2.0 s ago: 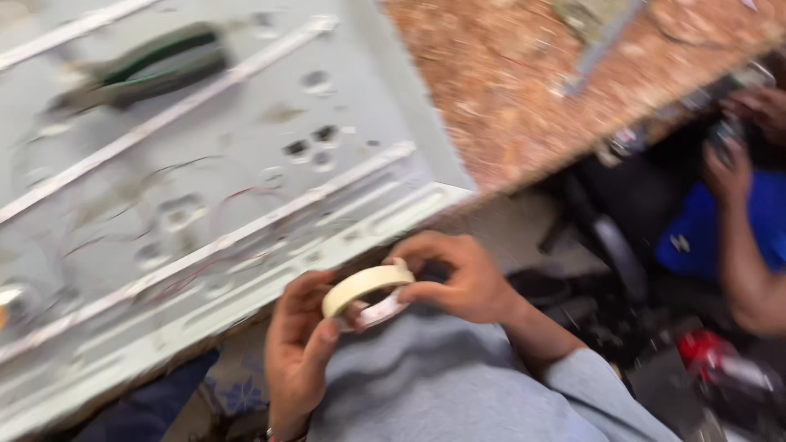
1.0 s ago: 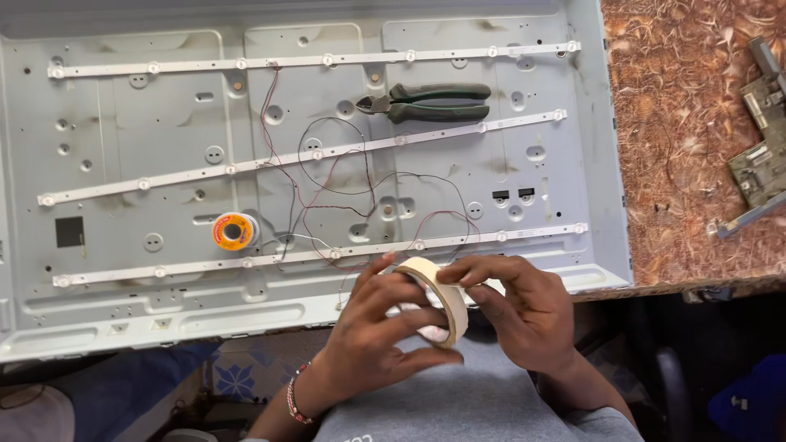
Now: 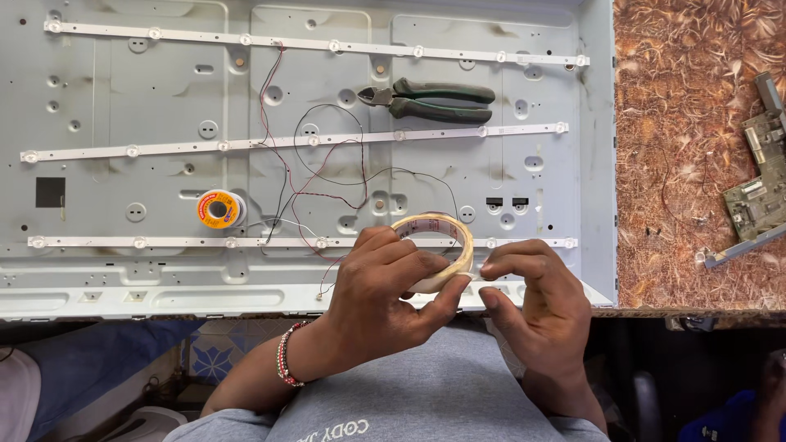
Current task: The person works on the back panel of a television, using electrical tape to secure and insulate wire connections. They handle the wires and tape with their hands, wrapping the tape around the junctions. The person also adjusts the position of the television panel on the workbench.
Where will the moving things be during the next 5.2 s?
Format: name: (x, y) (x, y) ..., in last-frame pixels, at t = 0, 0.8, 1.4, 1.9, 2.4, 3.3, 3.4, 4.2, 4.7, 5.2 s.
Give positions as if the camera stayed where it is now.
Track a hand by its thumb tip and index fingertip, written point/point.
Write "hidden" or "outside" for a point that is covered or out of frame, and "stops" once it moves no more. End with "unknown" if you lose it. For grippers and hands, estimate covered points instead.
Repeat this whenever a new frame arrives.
roll of masking tape: (431, 250) (435, 288) (417, 276) (375, 287) (344, 295) (477, 246) (464, 245) (436, 241) (442, 258) (446, 238)
small piece of masking tape: hidden hidden (610, 207) (609, 219) (658, 219) (613, 230) stops
left hand: (465, 278)/(444, 281) (447, 301)/(424, 311) (393, 281)/(397, 286) unknown
right hand: (484, 290)/(488, 273) (455, 313)/(467, 309) (614, 208)/(617, 209) (614, 222)/(623, 218) (664, 224)/(668, 218) (529, 274)/(541, 242) (499, 269)/(502, 236) (474, 276)/(482, 241) (467, 280)/(472, 275) (522, 313)/(518, 307)

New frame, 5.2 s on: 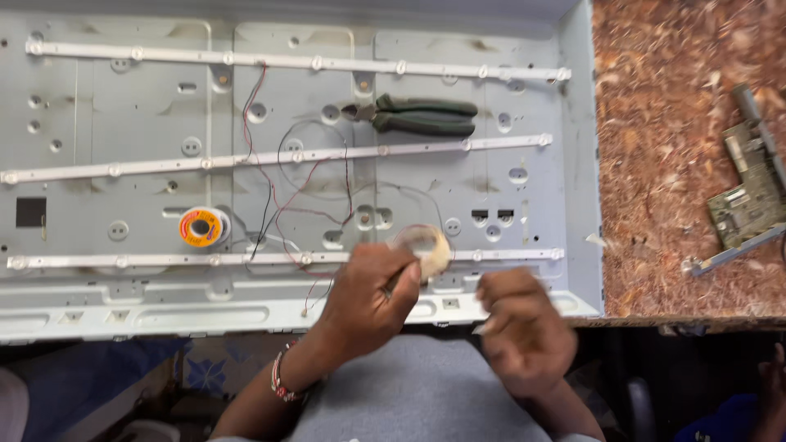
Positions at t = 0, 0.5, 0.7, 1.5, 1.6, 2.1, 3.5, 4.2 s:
roll of masking tape: (420, 253) (483, 196) (501, 196) (477, 184) stops
thin red and black wires: (375, 215) (375, 215) (375, 215) (383, 231) (378, 231) (401, 232) (416, 217) (385, 212)
small piece of masking tape: (483, 328) (507, 265) hidden hidden hidden (493, 197) (533, 178) (459, 245)
left hand: (420, 271)/(417, 284) (465, 232)/(476, 224) (477, 222)/(481, 219) (342, 256)/(348, 245) (336, 257)/(347, 247) (389, 288)/(393, 263) (416, 254)/(396, 269) (403, 244)/(406, 262)
right hand: (493, 330)/(491, 323) (513, 266)/(515, 265) (506, 265)/(507, 264) (431, 238)/(459, 201) (427, 243)/(450, 211) (454, 237)/(503, 199) (500, 208)/(545, 180) (423, 289)/(466, 248)

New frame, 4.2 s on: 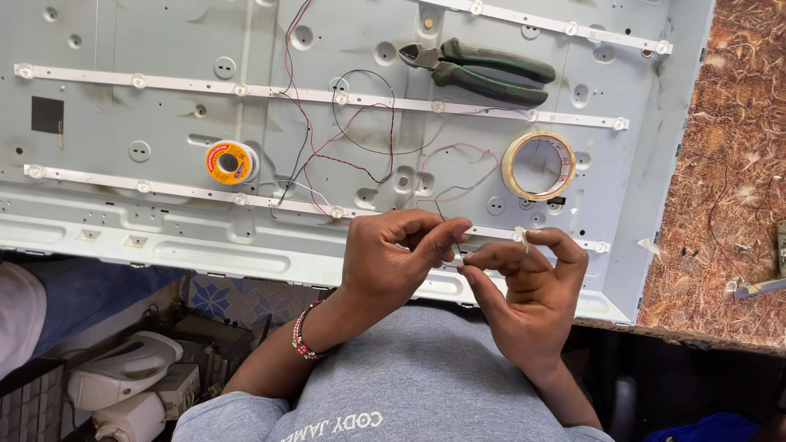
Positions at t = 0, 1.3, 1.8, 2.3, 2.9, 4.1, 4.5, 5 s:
thin red and black wires: (442, 184) (456, 183) (464, 181) (467, 175) (463, 176) (468, 181) (462, 178) (457, 177)
small piece of masking tape: (521, 236) (484, 243) (486, 238) (495, 216) (484, 226) (484, 259) (485, 255) (473, 237)
left hand: (464, 227)/(459, 245) (475, 249)/(486, 224) (470, 257)/(488, 227) (469, 252)/(491, 220) (477, 234)/(485, 211) (486, 261)/(496, 245) (481, 259)/(483, 249) (467, 235)/(470, 228)
right hand: (468, 276)/(530, 241) (493, 245)/(491, 238) (483, 243)/(517, 225) (489, 229)/(498, 224) (485, 234)/(494, 231) (481, 259)/(477, 261) (476, 257)/(479, 257) (470, 246)/(485, 237)

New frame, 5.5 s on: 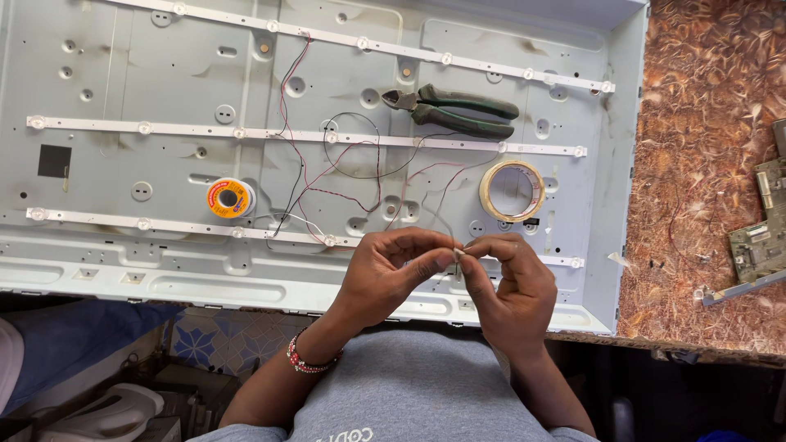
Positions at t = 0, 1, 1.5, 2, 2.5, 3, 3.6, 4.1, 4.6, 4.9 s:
thin red and black wires: (436, 203) (426, 201) (410, 202) (410, 202) (388, 207) (396, 213) (400, 208) (398, 212) (395, 211) (394, 206)
small piece of masking tape: (457, 255) (445, 276) (429, 279) (423, 256) (394, 287) (393, 296) (400, 300) (395, 293) (390, 291) (397, 296)
left hand: (455, 258)/(458, 243) (439, 262)/(440, 258) (433, 254)/(430, 242) (426, 250)/(434, 244) (419, 253)/(426, 241) (406, 270)/(430, 251) (419, 280)/(428, 270) (413, 265)/(421, 257) (408, 274)/(422, 259) (414, 272)/(424, 265)
right hand: (464, 258)/(471, 253) (450, 258)/(457, 264) (442, 277)/(460, 258) (442, 265)/(473, 245) (427, 260)/(451, 286) (433, 275)/(465, 261) (439, 284)/(462, 261) (429, 270)/(461, 268) (433, 278)/(461, 252) (434, 281)/(461, 257)

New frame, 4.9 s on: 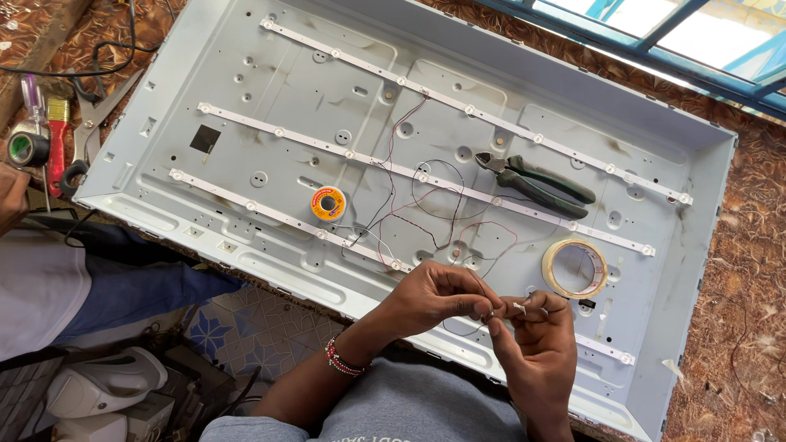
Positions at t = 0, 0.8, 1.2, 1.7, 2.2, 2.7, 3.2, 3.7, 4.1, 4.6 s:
thin red and black wires: (479, 246) (500, 258) (524, 257) stops
small piece of masking tape: (490, 313) (562, 275) (599, 264) stops
left hand: (488, 305)/(495, 303) (491, 308)/(504, 297) (534, 320)/(541, 305) (542, 308)/(547, 284) (550, 307)/(553, 286) (555, 303)/(558, 287) (551, 302)/(556, 286) (551, 301)/(555, 289) (549, 301)/(553, 293) (547, 299)/(553, 285)
right hand: (495, 324)/(527, 308) (551, 306)/(585, 292) (561, 313)/(580, 294) (563, 313)/(555, 306) (563, 310)/(558, 306) (558, 310)/(556, 309) (561, 312)/(560, 309) (558, 311)/(557, 308) (556, 309)/(562, 308) (548, 298)/(558, 295)

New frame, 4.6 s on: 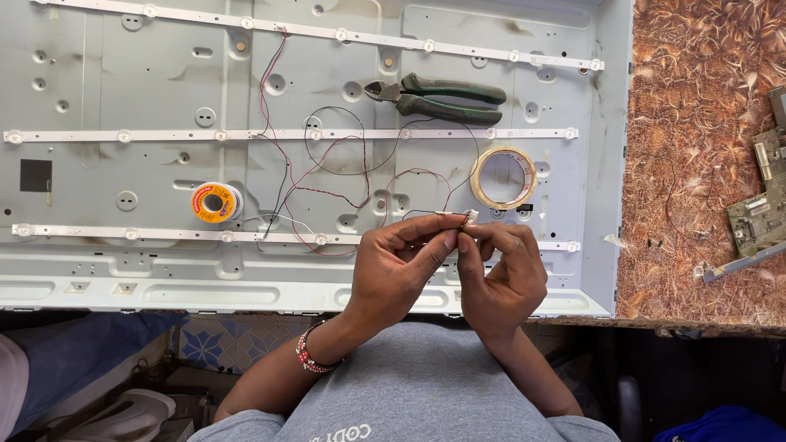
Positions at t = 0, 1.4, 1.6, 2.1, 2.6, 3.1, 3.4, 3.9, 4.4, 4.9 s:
left hand: (458, 237)/(462, 219) (457, 245)/(457, 230) (460, 249)/(457, 233) (458, 244)/(453, 232) (451, 246)/(461, 244) (455, 253)/(454, 239) (448, 244)/(453, 235) (448, 247)/(460, 247) (455, 259)/(452, 241) (449, 253)/(458, 246)
right hand: (461, 234)/(470, 228) (483, 235)/(473, 219) (479, 232)/(478, 218) (466, 235)/(471, 231) (464, 235)/(467, 233) (462, 241)/(468, 242) (462, 238)/(466, 241) (465, 240)/(470, 239) stops

